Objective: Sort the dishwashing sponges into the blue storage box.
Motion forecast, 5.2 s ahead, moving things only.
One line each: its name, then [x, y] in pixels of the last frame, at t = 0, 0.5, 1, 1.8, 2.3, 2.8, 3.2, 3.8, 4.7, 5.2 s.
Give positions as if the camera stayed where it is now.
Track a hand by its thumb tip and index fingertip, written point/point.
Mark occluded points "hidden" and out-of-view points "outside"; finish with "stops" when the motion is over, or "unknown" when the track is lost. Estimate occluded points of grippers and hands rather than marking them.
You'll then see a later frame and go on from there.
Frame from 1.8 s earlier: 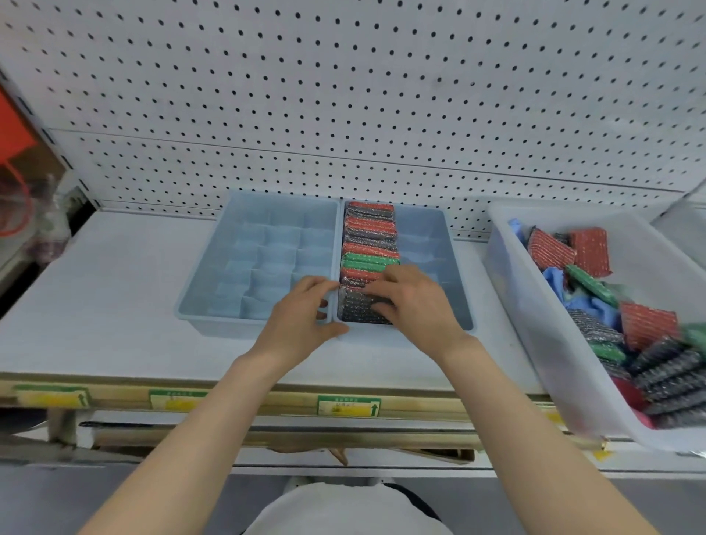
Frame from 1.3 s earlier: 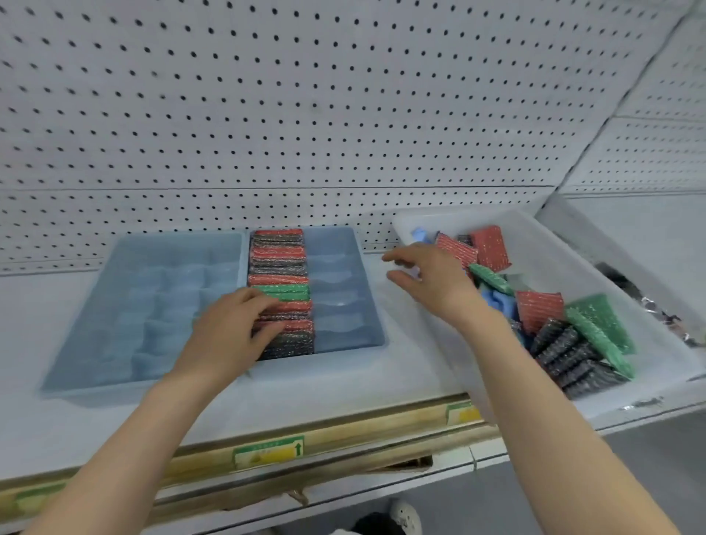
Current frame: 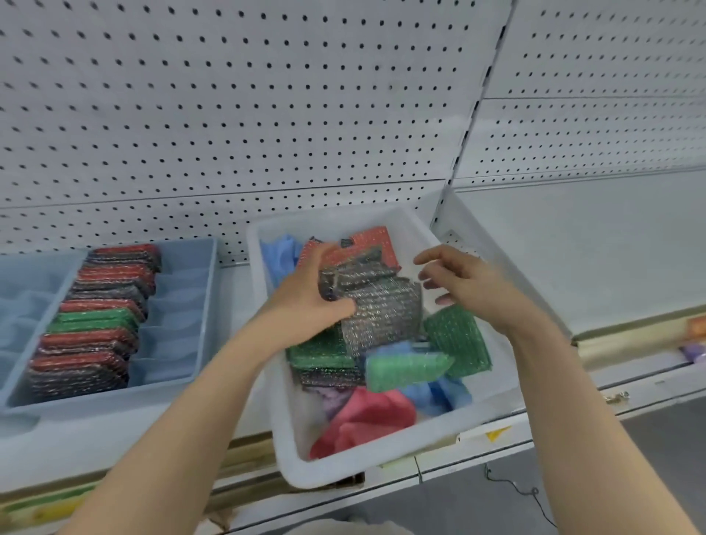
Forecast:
stack of gray sponges: [373, 300] [341, 278] [238, 249] outside outside outside outside [28, 259] [91, 261] [46, 252]
red sponge: [379, 305] [359, 288] [341, 272] [37, 354] [52, 386] [65, 391] stops
gray sponge: hidden hidden hidden hidden hidden hidden outside [143, 246] [115, 244] [96, 242]
left hand: [355, 302]/[345, 244] [356, 290]/[332, 261] [234, 244]/[222, 244] outside outside outside outside [3, 251]/outside [59, 246]/[62, 239] [26, 249]/[20, 242]
right hand: [424, 269]/[413, 264] [392, 278]/[377, 256] [341, 284]/[346, 251] [53, 359]/[53, 339] [63, 386]/[64, 374] [21, 323]/[23, 327] [26, 296]/[45, 283] [195, 237]/[183, 233] [126, 259]/[136, 262] [175, 232]/[165, 211]

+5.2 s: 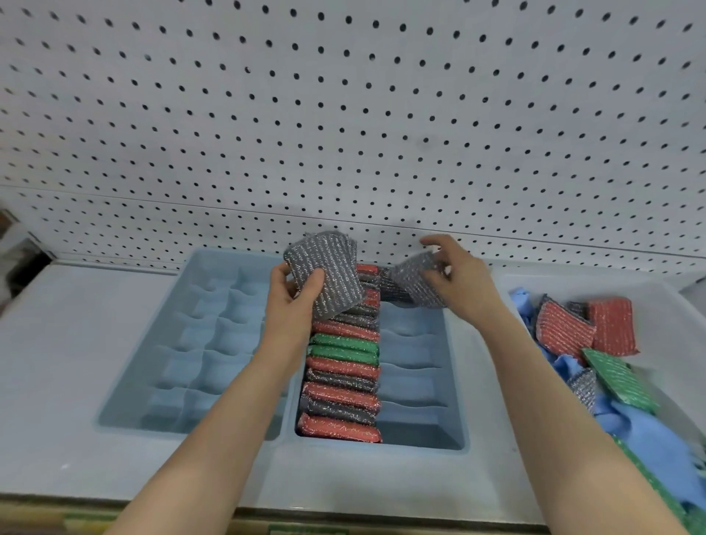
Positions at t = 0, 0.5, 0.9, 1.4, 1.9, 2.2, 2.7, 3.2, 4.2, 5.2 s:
stack of gray sponges: [325, 274] [327, 281] [347, 282] [328, 288] [338, 291] [341, 292] [329, 302] [343, 304] [398, 316] [399, 319]
gray sponge: [417, 277] [395, 286] hidden hidden hidden hidden hidden hidden [402, 285] [402, 285]
gray sponge: hidden hidden [380, 271] [397, 287] hidden hidden hidden hidden [400, 295] [400, 295]
gray sponge: hidden hidden hidden hidden hidden [401, 277] [399, 302] stops
gray sponge: [582, 388] [582, 388] [582, 388] [582, 388] [582, 388] [582, 388] [582, 388] [582, 388] [582, 388] [603, 405]
left hand: [319, 271]/[307, 259] [321, 278]/[310, 269] [338, 278]/[331, 272] [322, 285]/[308, 276] [332, 287]/[322, 270] [331, 295]/[322, 289] [314, 302]/[300, 287] [329, 302]/[318, 288] [374, 347]/[373, 312] [607, 403]/[606, 375]
right hand: [429, 270]/[423, 245] [417, 295]/[409, 279] [381, 281]/[376, 268] [427, 296]/[404, 279] [387, 276]/[379, 275] [421, 283]/[419, 267] [417, 303]/[409, 289] [378, 293]/[373, 285] [431, 319]/[416, 297] [627, 393]/[620, 379]

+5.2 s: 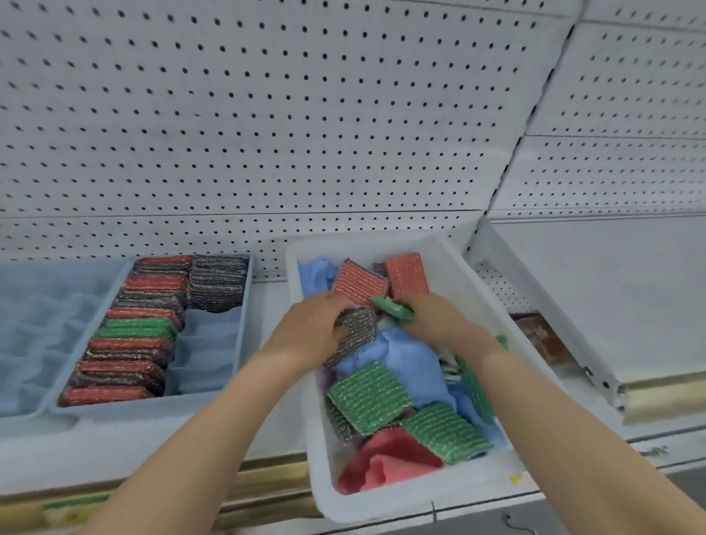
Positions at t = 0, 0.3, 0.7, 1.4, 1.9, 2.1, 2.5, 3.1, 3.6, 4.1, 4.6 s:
green sponge: [393, 308] [426, 289] [410, 287] [424, 238] [269, 258] [192, 280] [62, 304] [123, 279] [136, 294] [71, 295] outside
red sponge: [406, 275] [406, 275] [390, 264] [398, 228] [249, 238] [173, 261] [42, 270] outside outside [24, 281] [139, 285]
red sponge: [360, 283] [371, 307] [362, 278] [327, 244] hidden hidden hidden hidden hidden hidden hidden
gray sponge: [353, 331] [369, 283] [357, 296] [342, 251] [238, 252] [167, 260] [47, 269] outside [2, 278] [33, 279] hidden
gray sponge: [379, 269] [379, 269] [379, 269] [400, 217] [255, 219] [195, 234] [72, 244] [8, 246] [29, 247] [63, 254] [69, 276]
left hand: [347, 327]/[353, 305] [361, 277]/[369, 263] [363, 308]/[351, 274] [348, 246]/[317, 213] [258, 247]/[246, 223] [188, 273]/[169, 233] [72, 277]/[43, 239] [10, 279]/outside [36, 279]/outside [60, 274]/[39, 254] [45, 275]/[19, 266]
right hand: [391, 323]/[394, 314] [437, 287]/[435, 281] [408, 299]/[392, 249] [420, 220]/[432, 213] [295, 220]/[284, 221] [220, 242]/[251, 238] [146, 295]/[170, 293] [201, 277]/[193, 264] [221, 297]/[214, 290] [120, 295]/[136, 278] [207, 277]/[197, 264]

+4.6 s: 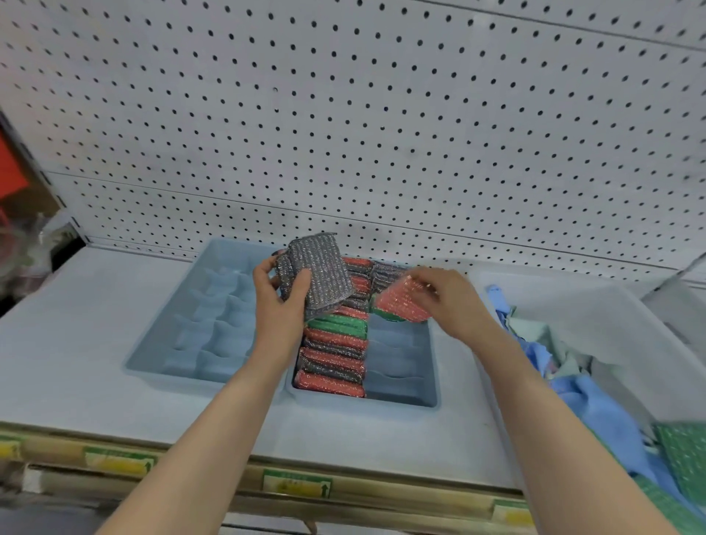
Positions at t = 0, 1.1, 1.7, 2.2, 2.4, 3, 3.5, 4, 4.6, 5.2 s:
red sponge: hidden hidden hidden hidden [334, 300] [336, 305] [392, 313] [387, 348] [388, 338] [388, 338]
gray sponge: hidden [331, 299] [325, 305] [351, 312] [378, 306] [386, 332] hidden hidden [396, 328] [396, 328]
gray sponge: [318, 272] [401, 300] [383, 325] [386, 322] [388, 320] stops
gray sponge: hidden hidden hidden hidden hidden hidden [332, 298] [337, 310] [398, 348] [392, 360]
left hand: [306, 269]/[282, 257] [315, 287]/[306, 267] [313, 293]/[305, 271] [339, 299]/[334, 275] [335, 300]/[337, 274] [327, 307]/[310, 271] [322, 313]/[325, 283] [320, 318]/[318, 285] [352, 370]/[357, 344] [347, 365]/[351, 347]
right hand: [415, 293]/[405, 277] [418, 298]/[416, 283] [388, 340]/[388, 306] [358, 306]/[366, 311] [387, 306]/[399, 304] [401, 335]/[397, 326] [406, 318]/[410, 301] [399, 345]/[394, 324] [426, 350]/[409, 330] [409, 367]/[401, 341]

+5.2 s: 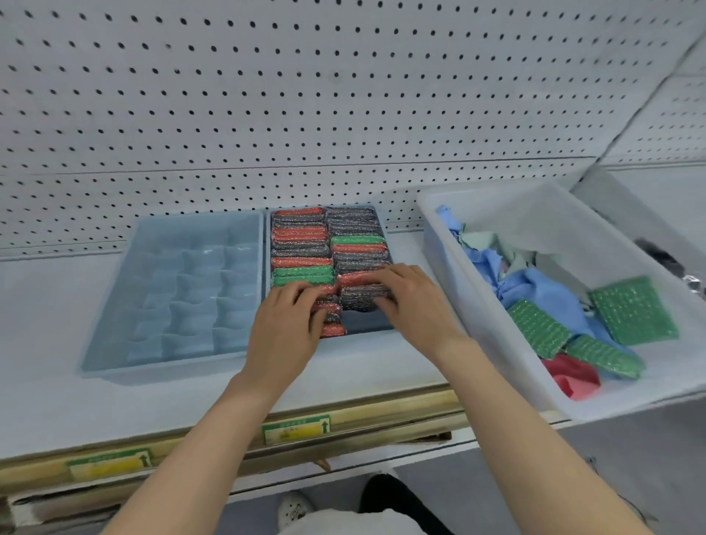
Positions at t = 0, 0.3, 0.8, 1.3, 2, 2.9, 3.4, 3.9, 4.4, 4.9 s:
green sponge: [632, 310] [632, 310] [632, 310] [632, 310] [614, 300] [380, 283] [362, 291] stops
green sponge: [604, 356] [604, 356] [558, 356] [595, 302] [562, 274] [325, 252] [321, 271] [348, 253] [371, 285] [367, 308]
green sponge: [539, 328] [539, 328] [551, 343] [598, 284] [581, 265] [291, 257] [283, 278] [294, 273] [284, 268] [305, 273]
gray sponge: hidden hidden hidden [568, 323] [563, 301] [324, 283] [314, 305] [327, 299] [317, 293] [338, 277]
left hand: [320, 311]/[320, 293] [417, 292]/[421, 276] [543, 357]/[529, 312] [597, 284]/[565, 272] [575, 258]/[554, 250] [291, 250]/[257, 242] [286, 275]/[268, 263] [293, 267]/[282, 258] [284, 266]/[264, 252] [301, 271]/[282, 260]
right hand: [379, 297]/[366, 276] [534, 277]/[528, 255] [598, 372]/[569, 345] [628, 279]/[635, 271] [665, 299]/[655, 302] [392, 277]/[381, 255] [404, 297]/[372, 277] [350, 266]/[350, 253] [388, 287]/[371, 257] [384, 297]/[371, 279]

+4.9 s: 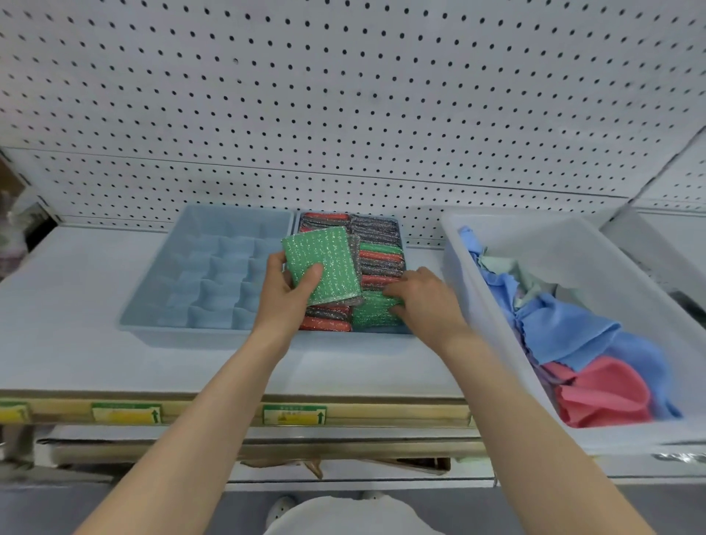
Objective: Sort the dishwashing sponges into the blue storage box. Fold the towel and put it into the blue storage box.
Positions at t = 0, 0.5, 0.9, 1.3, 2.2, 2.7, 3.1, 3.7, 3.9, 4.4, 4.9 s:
green sponge: [321, 265] [337, 275] [313, 265] [355, 283] [366, 321] [358, 324] [376, 325] [388, 324] stops
gray sponge: [351, 276] [373, 271] [372, 317] [380, 319] stops
blue towel: [493, 280] [493, 280] [493, 280] [493, 280] [493, 280] [493, 280] [493, 280] [492, 275] [510, 247] [486, 187] [417, 150]
left hand: [318, 264]/[302, 252] [331, 273]/[320, 262] [301, 263]/[294, 257] [341, 283]/[338, 267] [330, 317]/[329, 307] [341, 317]/[328, 312] [355, 323]/[352, 319] [412, 278]/[410, 278] [447, 248]/[450, 235] [512, 122]/[485, 138] [422, 47]/[415, 65]
right hand: [392, 302]/[382, 284] [371, 274]/[371, 259] [387, 303]/[370, 298] [362, 281]/[364, 265] [384, 320]/[370, 312] [366, 328]/[362, 327] [402, 325]/[391, 326] [514, 277]/[534, 278] [528, 211]/[555, 219] [535, 105]/[544, 107] [460, 128]/[467, 143]

